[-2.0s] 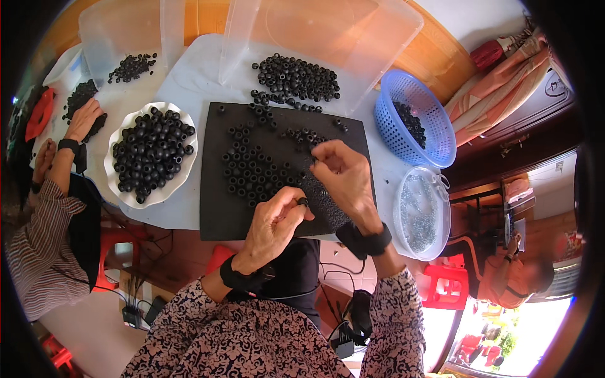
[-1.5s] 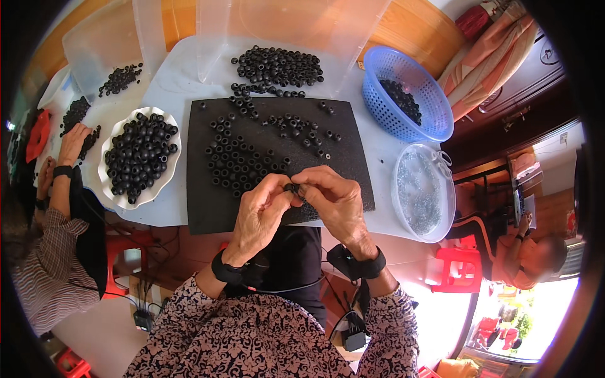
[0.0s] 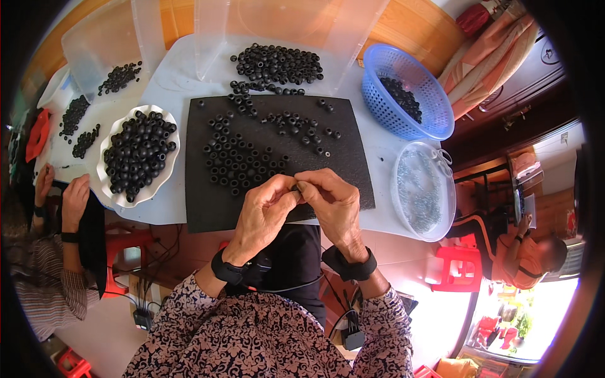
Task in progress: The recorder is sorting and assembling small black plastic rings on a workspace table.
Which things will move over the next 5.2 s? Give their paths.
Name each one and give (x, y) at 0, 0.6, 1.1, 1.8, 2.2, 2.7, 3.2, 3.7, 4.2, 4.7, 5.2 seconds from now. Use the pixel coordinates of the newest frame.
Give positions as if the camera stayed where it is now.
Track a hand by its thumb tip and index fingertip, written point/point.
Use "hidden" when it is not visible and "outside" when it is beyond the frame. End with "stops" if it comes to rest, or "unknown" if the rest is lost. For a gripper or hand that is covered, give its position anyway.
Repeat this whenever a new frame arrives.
black plastic ring bead: (296, 188) (297, 189) (296, 190) (414, 101) hidden hidden hidden hidden hidden hidden hidden
black plastic ring bead: hidden hidden hidden hidden hidden (293, 180) (290, 187) (292, 186) (294, 186) (296, 190) (299, 192)
left hand: (295, 194)/(300, 189) (294, 190)/(298, 188) (294, 191)/(298, 191) (280, 177)/(293, 188) (283, 180)/(294, 189) (290, 183)/(294, 180) (290, 194)/(294, 185) (290, 193)/(293, 183) (292, 191)/(296, 185) (295, 196)/(297, 189) (297, 199)/(298, 190)
right hand: (303, 190)/(298, 179) (293, 199)/(298, 176) (295, 197)/(297, 180) (405, 111)/(409, 100) (333, 144)/(333, 135) (300, 186)/(298, 170) (333, 168)/(326, 158) (313, 182)/(312, 174) (309, 186)/(300, 178) (314, 133)/(306, 121) (330, 146)/(325, 139)

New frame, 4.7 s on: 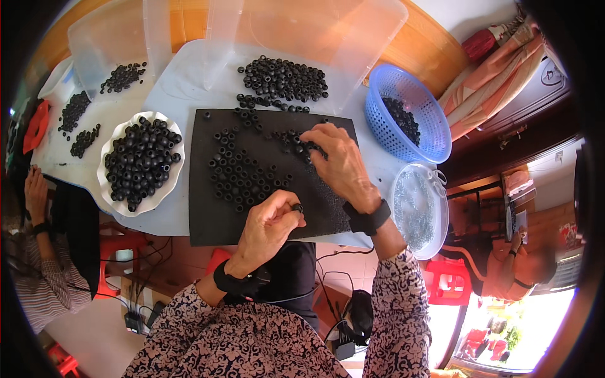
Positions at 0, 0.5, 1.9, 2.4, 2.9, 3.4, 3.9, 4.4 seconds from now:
right hand: (318, 152)/(311, 141) (332, 166)/(328, 158) (312, 204)/(306, 197) (306, 203)/(300, 195) (304, 206)/(302, 193) (302, 214)/(299, 190) (303, 209)/(303, 190) (307, 206)/(303, 194)

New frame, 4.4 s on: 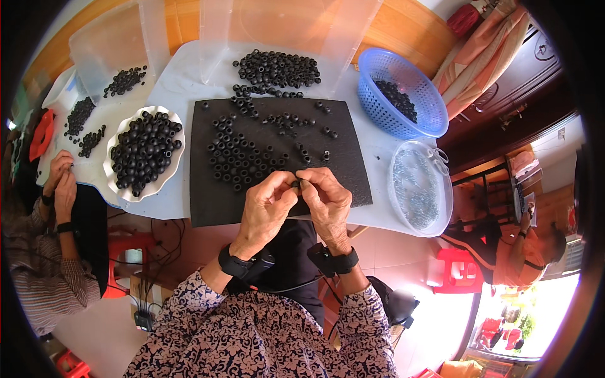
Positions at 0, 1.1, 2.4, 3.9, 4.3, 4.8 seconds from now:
right hand: (304, 184)/(299, 173) (295, 192)/(300, 172) (341, 165)/(338, 157) (310, 183)/(304, 172) (302, 184)/(297, 176) (293, 194)/(292, 171)

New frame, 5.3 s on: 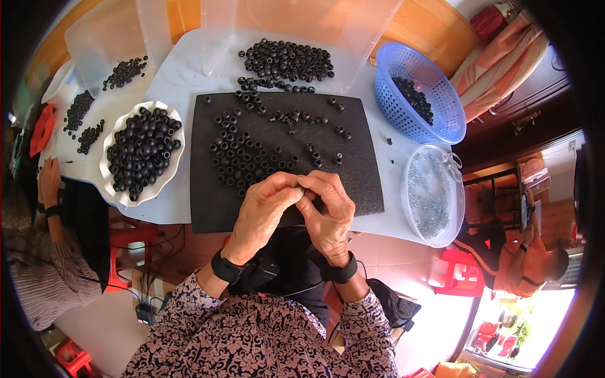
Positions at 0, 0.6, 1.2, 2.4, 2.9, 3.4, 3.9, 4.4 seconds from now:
black plastic ring bead: (302, 189) (434, 106) hidden hidden hidden hidden hidden hidden
black plastic ring bead: hidden hidden hidden (332, 148) (301, 182) (307, 191) (307, 199) (305, 199)
left hand: (298, 188)/(306, 183) (297, 187)/(308, 188) (300, 190)/(310, 192) (299, 187)/(306, 191) (288, 182)/(297, 177) (300, 193)/(307, 187) (304, 203)/(307, 193) (299, 207)/(305, 199)
right hand: (297, 197)/(301, 178) (425, 113)/(431, 101) (309, 139)/(304, 129) (339, 152)/(332, 140) (304, 191)/(304, 176) (317, 200)/(313, 191) (319, 202)/(315, 195) (348, 183)/(348, 178)

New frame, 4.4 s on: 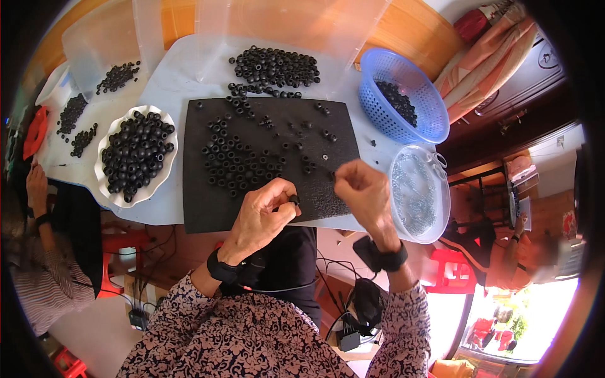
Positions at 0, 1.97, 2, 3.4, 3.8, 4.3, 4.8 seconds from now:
black plastic ring bead: (294, 199) (286, 192) (285, 192) (287, 192) (294, 195) (306, 189) (311, 188)
small metal spring: hidden hidden hidden hidden (375, 180) (315, 181) (316, 191)
left hand: (289, 207)/(295, 199) (283, 198)/(288, 192) (283, 197)/(287, 192) (285, 198)/(289, 192) (292, 201)/(296, 193) (301, 196)/(306, 188) (304, 193)/(309, 186)
right hand: (335, 184)/(336, 179) (402, 192)/(402, 183) (402, 193)/(401, 185) (400, 195)/(397, 189) (381, 179)/(375, 171) (318, 181)/(313, 173) (337, 168)/(332, 161)

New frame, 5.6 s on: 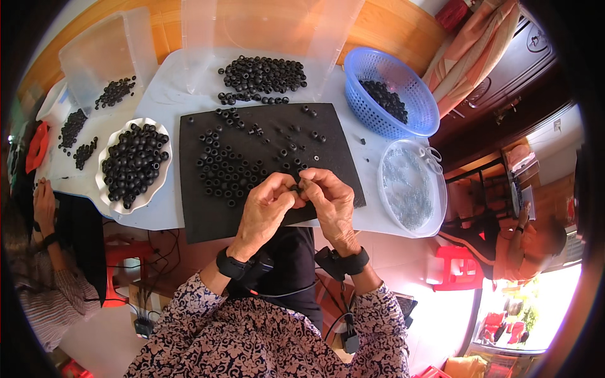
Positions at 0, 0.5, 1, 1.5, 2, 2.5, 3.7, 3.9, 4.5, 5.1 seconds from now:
small black plastic insert: hidden (302, 146) (294, 188) hidden hidden hidden hidden hidden hidden hidden
left hand: (291, 195)/(297, 186) (290, 197)/(292, 188) (289, 196)/(292, 189) (286, 194)/(290, 190) (286, 193)/(290, 187) (287, 193)/(292, 185) (289, 191)/(291, 188) (289, 192)/(293, 192) (292, 201)/(299, 202) (285, 191)/(290, 187)
right hand: (307, 184)/(301, 174) (309, 148)/(304, 141) (299, 187)/(293, 181) (300, 190)/(293, 179) (296, 189)/(290, 178) (297, 193)/(292, 178) (289, 196)/(292, 178) (302, 189)/(304, 172) (298, 154)/(293, 142) (291, 162)/(283, 150)

